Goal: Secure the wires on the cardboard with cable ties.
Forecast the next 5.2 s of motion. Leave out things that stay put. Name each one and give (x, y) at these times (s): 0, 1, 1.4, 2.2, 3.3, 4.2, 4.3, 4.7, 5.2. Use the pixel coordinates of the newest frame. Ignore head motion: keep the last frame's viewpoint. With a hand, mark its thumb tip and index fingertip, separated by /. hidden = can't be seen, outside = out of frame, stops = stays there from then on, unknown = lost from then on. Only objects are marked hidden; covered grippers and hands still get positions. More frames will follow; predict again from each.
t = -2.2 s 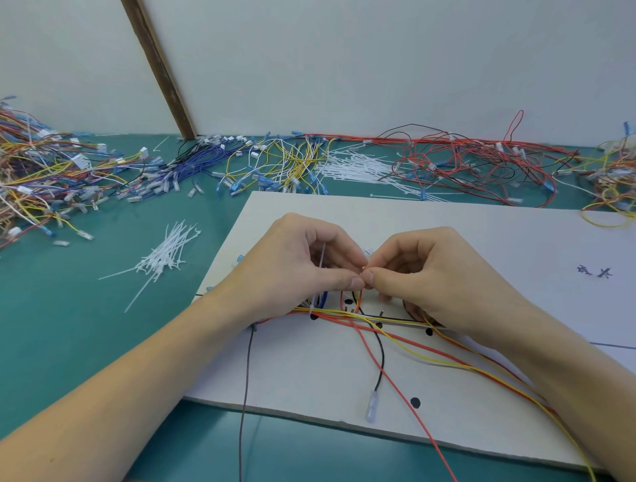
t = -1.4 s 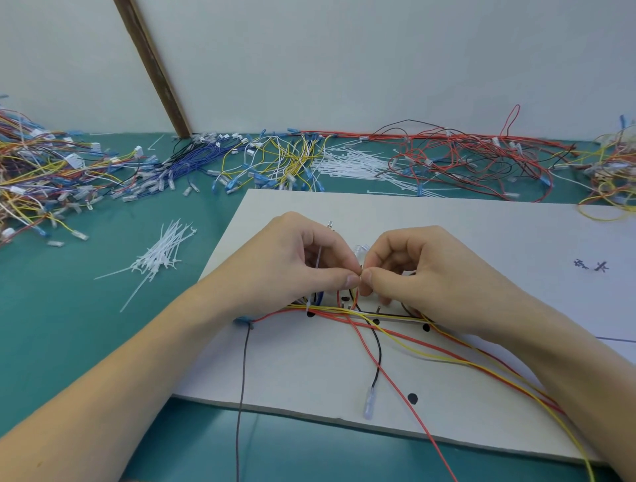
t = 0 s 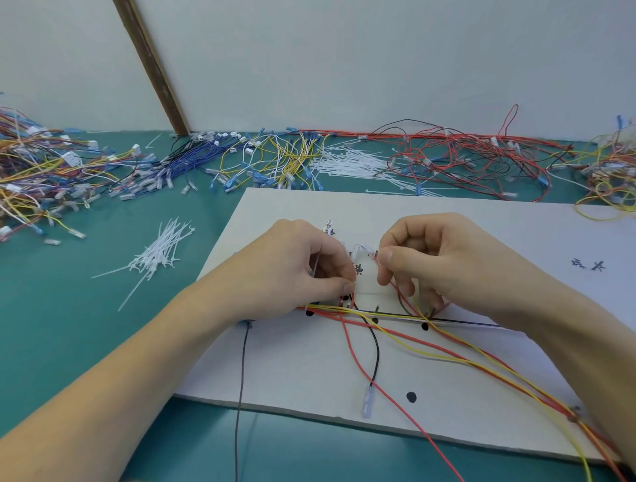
white cable tie: (356, 285) (355, 288) (355, 288) (364, 291) (372, 279) stops
long yellow wire: (421, 355) (421, 355) (421, 355) (421, 355) (467, 350) (488, 374) (489, 375) (488, 374) (488, 369)
left hand: (347, 286)/(350, 287) (343, 288)/(348, 289) (346, 291)/(351, 290) (352, 295)/(350, 296) (397, 332)/(394, 321) (387, 338)/(392, 333) (388, 337)/(393, 332) (382, 334)/(386, 326) (389, 331)/(382, 314)
right hand: (380, 257)/(385, 271) (361, 285)/(364, 303) (362, 286)/(366, 303) (376, 284)/(382, 294) (491, 365)/(506, 374) (609, 425)/(594, 412) (607, 433)/(602, 428) outside outside

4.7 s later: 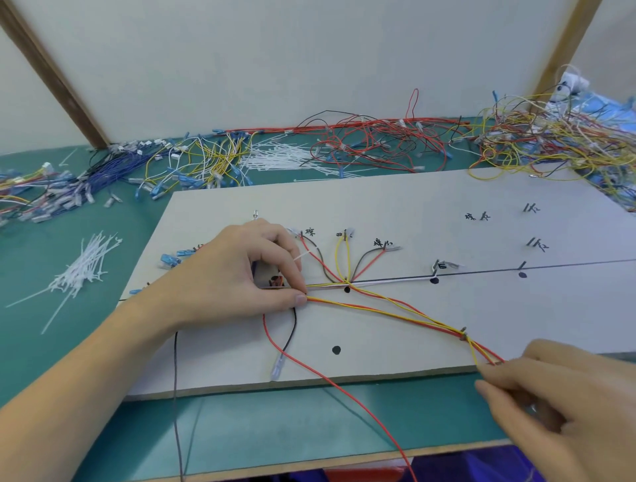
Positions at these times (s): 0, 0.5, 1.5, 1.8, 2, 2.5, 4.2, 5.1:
left hand: (308, 302)/(308, 294) (311, 297)/(304, 284) (255, 203)/(259, 195) (254, 203)/(259, 194) (234, 189)/(239, 180) (233, 191)/(237, 182) unknown
right hand: (493, 387)/(489, 381) (484, 407)/(476, 411) (484, 439)/(476, 388) (460, 441)/(467, 408) (470, 427)/(474, 404) (540, 405)/(467, 387) unknown

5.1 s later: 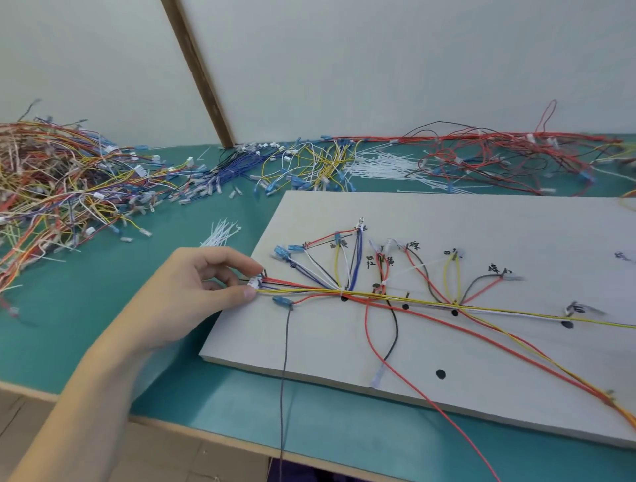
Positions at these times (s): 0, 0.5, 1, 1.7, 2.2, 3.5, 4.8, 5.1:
long red wire: (429, 400) (429, 400) (429, 400) (429, 400) (429, 400) hidden (527, 373) (540, 356)

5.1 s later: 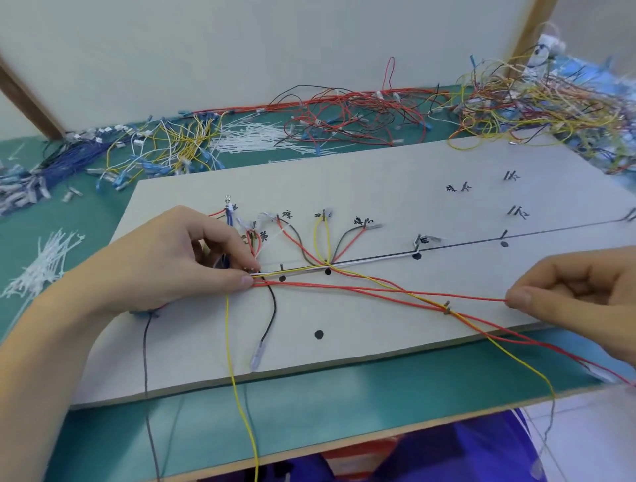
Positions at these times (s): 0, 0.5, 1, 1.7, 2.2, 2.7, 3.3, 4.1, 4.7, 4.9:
long red wire: (397, 291) (391, 297) hidden hidden (358, 295) stops

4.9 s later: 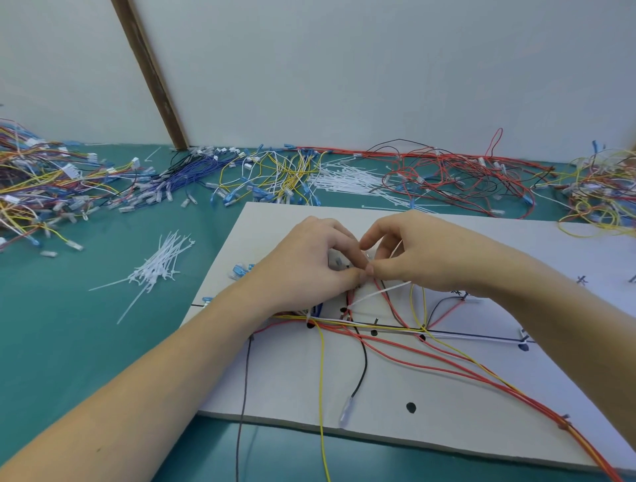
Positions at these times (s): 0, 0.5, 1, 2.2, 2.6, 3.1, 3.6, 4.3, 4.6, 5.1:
white cable tie: hidden hidden hidden (424, 226) (443, 233) (419, 350) (414, 259) (380, 280) (371, 316) (368, 315)
left hand: (367, 269)/(371, 270) (360, 253)/(363, 261) (351, 248)/(355, 255) (377, 226)/(382, 221) (397, 379)/(383, 357) (381, 353)/(353, 362) (377, 325)/(372, 316) (375, 322)/(374, 325) (370, 323)/(375, 327) (364, 330)/(363, 332)
right hand: (358, 267)/(357, 250) (387, 200)/(377, 205) (364, 188)/(364, 190) (425, 221)/(421, 218) (441, 230)/(445, 223) (409, 336)/(415, 344) (412, 256)/(415, 264) (382, 277)/(384, 279) (371, 305)/(374, 314) (381, 335)/(367, 319)

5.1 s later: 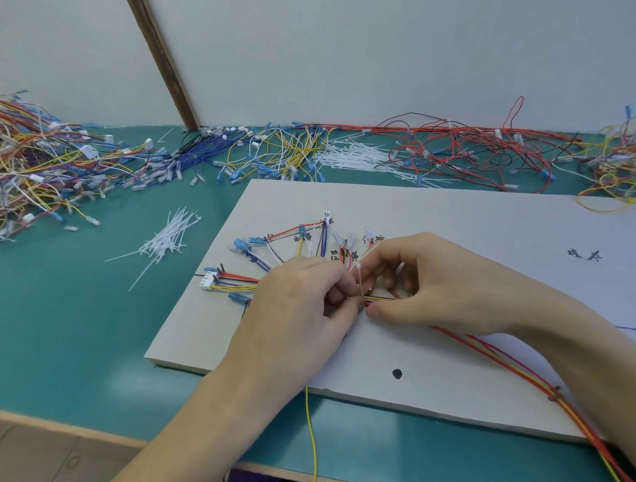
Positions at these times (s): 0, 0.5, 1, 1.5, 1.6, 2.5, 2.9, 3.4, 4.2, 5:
left hand: (356, 301)/(353, 302) (394, 333)/(378, 320) (410, 348)/(377, 330) (392, 328)/(363, 323) (394, 325)/(366, 321) (382, 294)/(360, 291) (390, 303)/(341, 289) (388, 300)/(341, 292) (359, 297)/(363, 279) (355, 295)/(364, 281)
right hand: (373, 306)/(358, 289) (375, 299)/(356, 293) (364, 283)/(356, 289) (368, 286)/(355, 293) (369, 285)/(358, 295) (375, 283)/(366, 297) (373, 278)/(365, 286) (366, 276)/(366, 287) stops

